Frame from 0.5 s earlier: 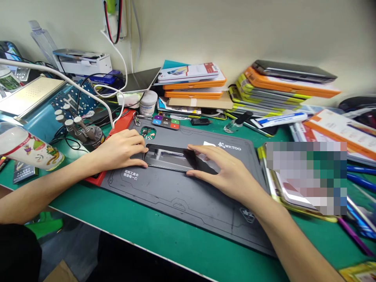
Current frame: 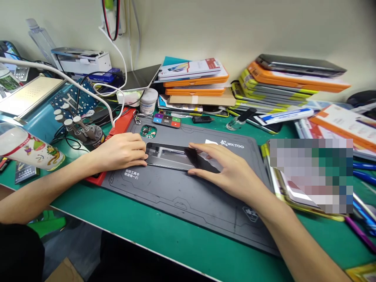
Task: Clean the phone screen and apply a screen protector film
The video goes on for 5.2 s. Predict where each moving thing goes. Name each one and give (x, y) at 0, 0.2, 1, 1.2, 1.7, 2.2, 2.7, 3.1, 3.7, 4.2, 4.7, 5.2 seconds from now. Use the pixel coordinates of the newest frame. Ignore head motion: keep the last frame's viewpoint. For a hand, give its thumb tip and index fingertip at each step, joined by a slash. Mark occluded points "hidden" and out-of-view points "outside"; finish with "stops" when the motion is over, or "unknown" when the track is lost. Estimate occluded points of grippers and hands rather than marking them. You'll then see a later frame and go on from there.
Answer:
small white cleaning wipe: (211, 143) (211, 143) (211, 143) (211, 143) (211, 143) (211, 143) (211, 143) (211, 143) (211, 143) (211, 143) (211, 143) (211, 154)
left hand: (148, 164)/(144, 158) (148, 163)/(142, 160) (148, 155)/(143, 154) (149, 163)/(149, 149) (148, 164)/(148, 146) (147, 164)/(148, 145) (148, 163)/(147, 144) (148, 162)/(146, 143) (147, 162)/(147, 142) (146, 163)/(149, 140) stops
right hand: (189, 168)/(188, 146) (189, 168)/(188, 146) (189, 167)/(188, 146) (189, 167)/(187, 146) (188, 167)/(187, 145) (188, 168)/(187, 145) (187, 167)/(184, 144) (186, 167)/(182, 143) (185, 166)/(181, 143) (185, 167)/(181, 143) (186, 167)/(182, 143) (210, 149)/(204, 144)

